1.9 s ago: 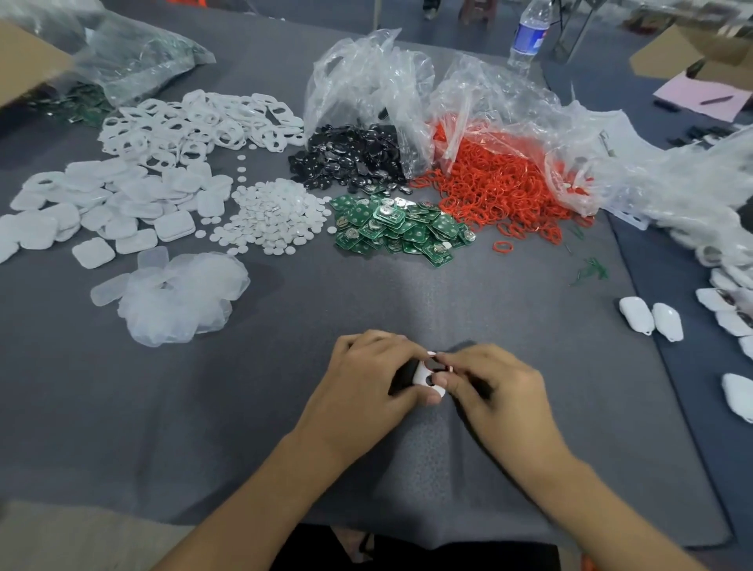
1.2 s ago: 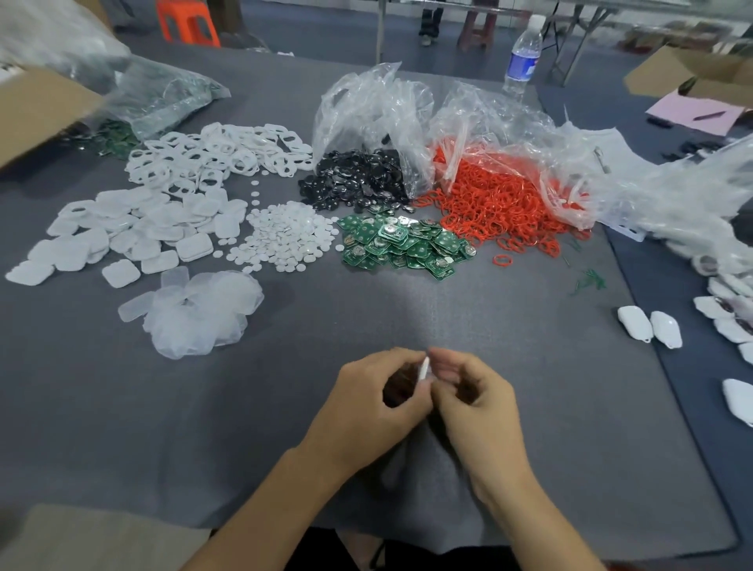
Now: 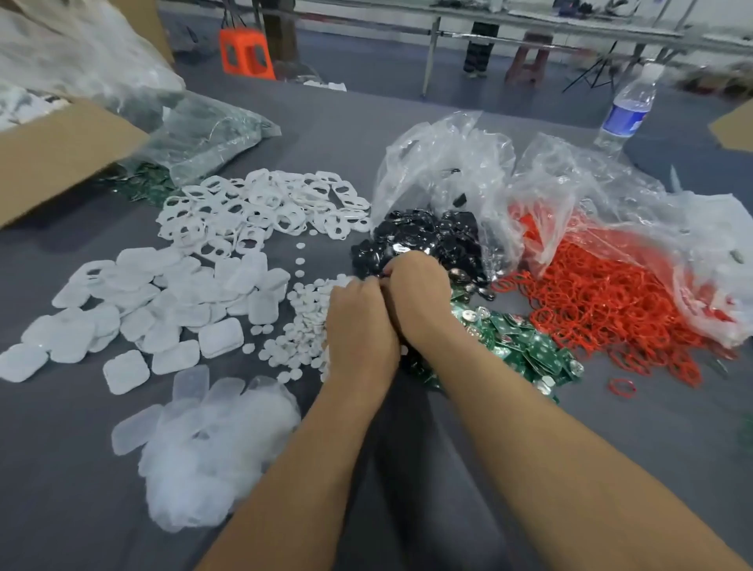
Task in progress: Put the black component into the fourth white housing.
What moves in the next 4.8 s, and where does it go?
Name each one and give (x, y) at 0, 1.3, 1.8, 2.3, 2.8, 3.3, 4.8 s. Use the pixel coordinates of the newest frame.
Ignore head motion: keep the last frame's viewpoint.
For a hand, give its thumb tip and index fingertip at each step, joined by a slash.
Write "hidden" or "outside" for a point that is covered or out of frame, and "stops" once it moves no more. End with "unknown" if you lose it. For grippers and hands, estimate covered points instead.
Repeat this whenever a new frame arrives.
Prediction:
black oval component: hidden outside outside outside outside outside (482, 563)
left hand: (368, 294)/(378, 287) outside outside/(529, 570) outside/(504, 546) outside/(495, 534) outside/(504, 533) outside/(487, 565)
right hand: (401, 274)/(392, 283) outside outside outside outside outside/(490, 566) (489, 562)/(487, 554)

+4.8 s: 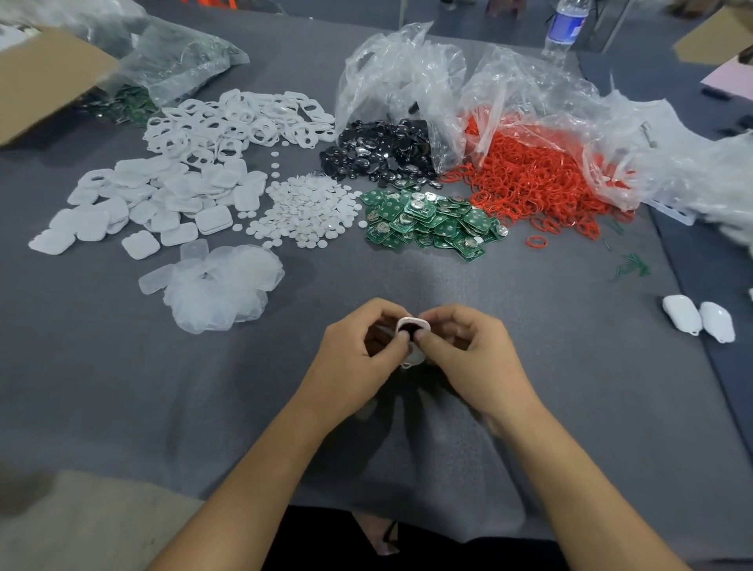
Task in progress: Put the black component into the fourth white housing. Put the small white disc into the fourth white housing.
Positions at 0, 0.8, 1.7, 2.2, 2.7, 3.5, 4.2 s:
white plastic housing: (412, 339) (420, 347) (410, 347) (408, 341) (411, 327) (428, 341) (431, 344)
black oval component: (411, 330) (422, 340) (414, 339) (414, 331) (414, 324) (425, 334) (428, 337)
small white disc: hidden hidden hidden (312, 245) (364, 241) (477, 355) (443, 349)
left hand: (405, 335)/(412, 325) (425, 359)/(416, 307) (424, 360)/(415, 335) (416, 360)/(396, 339) (424, 345)/(395, 338) (441, 364)/(406, 353) (454, 368)/(413, 350)
right hand: (417, 334)/(415, 326) (431, 343)/(429, 322) (339, 249)/(335, 250) (318, 239)/(317, 240) (368, 241)/(370, 242) (493, 360)/(482, 349) (449, 352)/(446, 349)

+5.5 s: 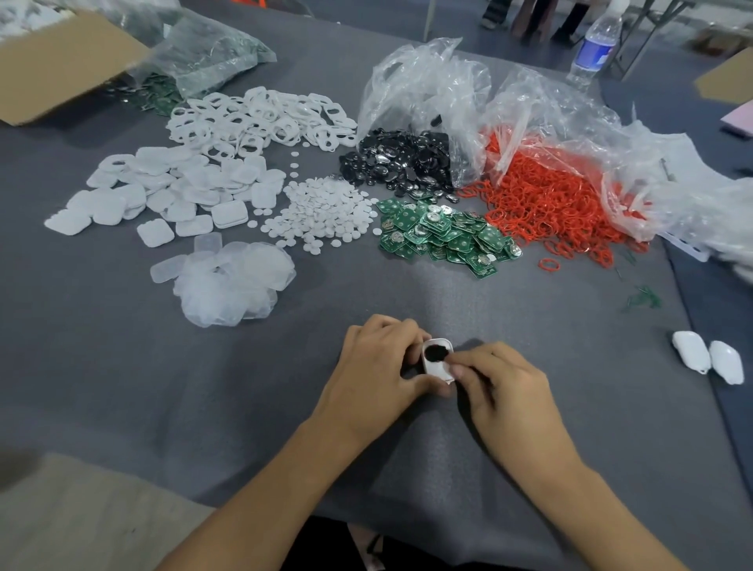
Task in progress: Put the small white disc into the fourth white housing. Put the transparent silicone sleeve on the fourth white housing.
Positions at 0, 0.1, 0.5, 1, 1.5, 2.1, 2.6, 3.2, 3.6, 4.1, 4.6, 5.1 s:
transparent silicone sleeve: hidden hidden hidden hidden hidden (298, 254) (395, 278) (447, 338) (448, 351) (446, 355) (436, 362) (435, 363)
transparent silicone sleeve: hidden hidden hidden hidden hidden (292, 289) (290, 311) stops
left hand: (462, 391)/(434, 360) (460, 392)/(431, 361) (455, 397)/(414, 366) (272, 291)/(274, 268) (257, 270)/(244, 250) (275, 260)/(272, 241) (382, 286)/(388, 277) (442, 349)/(431, 331) (438, 356)/(429, 343) (453, 409)/(422, 319) (449, 390)/(425, 315) (451, 390)/(432, 347)
right hand: (462, 368)/(451, 365) (472, 368)/(455, 362) (469, 379)/(461, 361) (311, 298)/(300, 274) (284, 255)/(276, 255) (313, 257)/(305, 260) (405, 294)/(396, 297) (463, 348)/(460, 338) (471, 340)/(462, 350) (463, 352)/(455, 351) (451, 355)/(452, 369) (446, 360)/(452, 363)

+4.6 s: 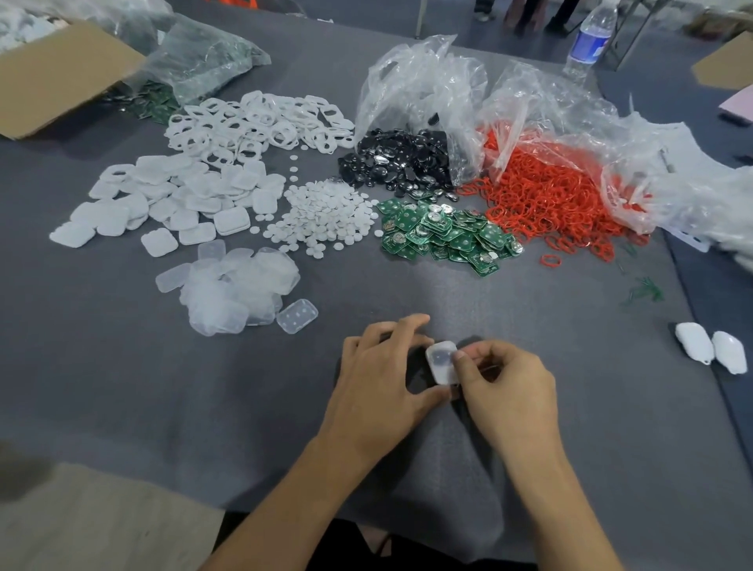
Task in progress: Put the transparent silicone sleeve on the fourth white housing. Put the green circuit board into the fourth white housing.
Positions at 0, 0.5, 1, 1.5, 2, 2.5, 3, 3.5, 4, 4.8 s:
green circuit board: hidden hidden hidden hidden hidden hidden (483, 258) (483, 264) (479, 339) (469, 351)
left hand: (456, 390)/(430, 316) (458, 390)/(438, 347) (462, 390)/(439, 354) (458, 392)/(436, 344) (453, 393)/(434, 345) (457, 341)/(443, 305) (470, 260)/(473, 248) (470, 275)/(477, 244) (476, 310)/(478, 297) (465, 401)/(448, 310)
right hand: (457, 354)/(458, 368) (452, 360)/(458, 363) (460, 363)/(446, 357) (455, 363)/(450, 352) (441, 372)/(437, 359) (478, 299)/(484, 283) (476, 266)/(491, 248) (470, 288)/(489, 256) (464, 359)/(479, 301) (461, 371)/(466, 332)

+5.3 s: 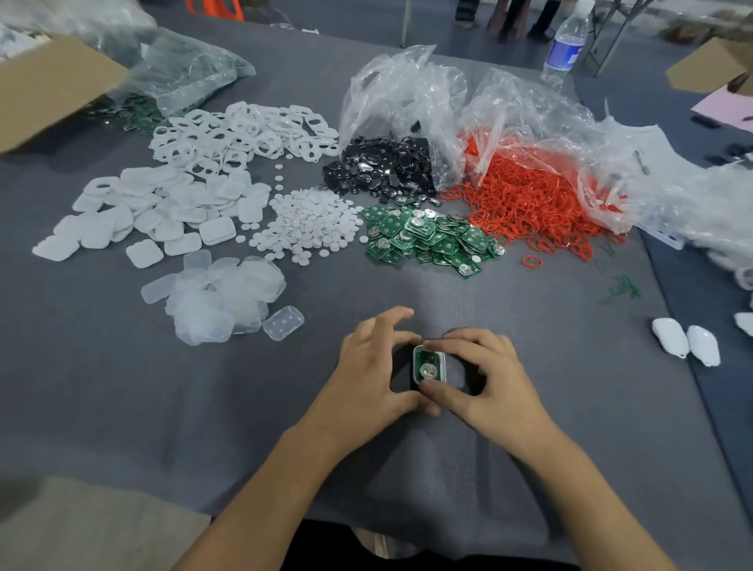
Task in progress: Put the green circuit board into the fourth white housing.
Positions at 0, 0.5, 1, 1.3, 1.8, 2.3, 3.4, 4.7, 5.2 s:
left hand: (443, 409)/(414, 312) (428, 389)/(409, 313) (431, 387)/(413, 314) (433, 388)/(415, 317) (434, 387)/(419, 324) (432, 385)/(418, 328) stops
right hand: (422, 386)/(425, 350) (428, 377)/(431, 362) (437, 370)/(437, 356) (435, 371)/(435, 361) (433, 369)/(430, 364) (434, 376)/(434, 365) (436, 375)/(433, 372) (431, 378)/(435, 358) (432, 379)/(431, 347)

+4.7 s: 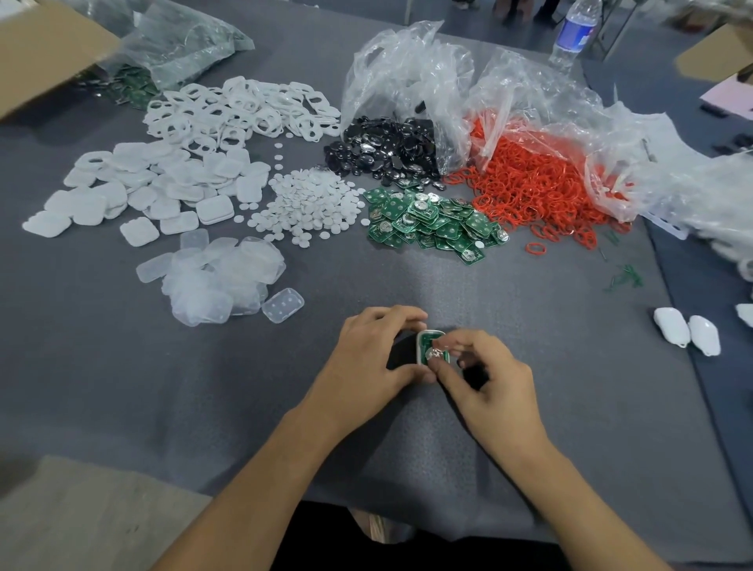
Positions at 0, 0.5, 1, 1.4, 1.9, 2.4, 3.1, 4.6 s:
green circuit board: (434, 350) (434, 350) (433, 349) (433, 349) (434, 348) (435, 347) (435, 350) (499, 359)
left hand: (431, 372)/(423, 315) (432, 371)/(423, 315) (432, 372)/(423, 314) (429, 371)/(424, 317) (432, 373)/(425, 316) (434, 370)/(425, 316) (438, 370)/(427, 320) (427, 352)/(430, 327)
right hand: (433, 363)/(437, 343) (433, 363)/(433, 331) (433, 365)/(438, 313) (432, 363)/(436, 314) (433, 365)/(434, 317) (439, 364)/(432, 331) (442, 364)/(445, 356) (497, 359)/(500, 321)

